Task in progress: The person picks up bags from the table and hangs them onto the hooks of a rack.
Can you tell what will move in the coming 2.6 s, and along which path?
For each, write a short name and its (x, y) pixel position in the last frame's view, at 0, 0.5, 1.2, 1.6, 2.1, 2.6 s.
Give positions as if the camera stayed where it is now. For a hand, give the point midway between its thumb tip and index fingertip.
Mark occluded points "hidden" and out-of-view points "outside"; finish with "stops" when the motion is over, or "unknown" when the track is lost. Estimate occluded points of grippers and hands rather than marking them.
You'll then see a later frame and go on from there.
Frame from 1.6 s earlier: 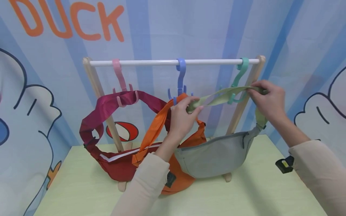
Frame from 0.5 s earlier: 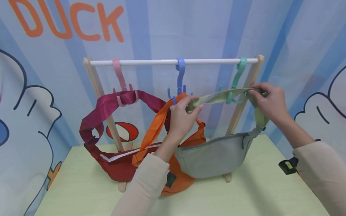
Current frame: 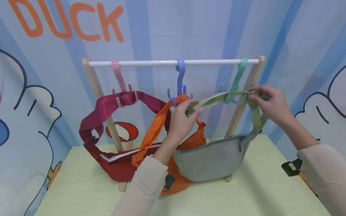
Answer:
left hand: (199, 105) (199, 107) (199, 109) (198, 110) (198, 113) unknown

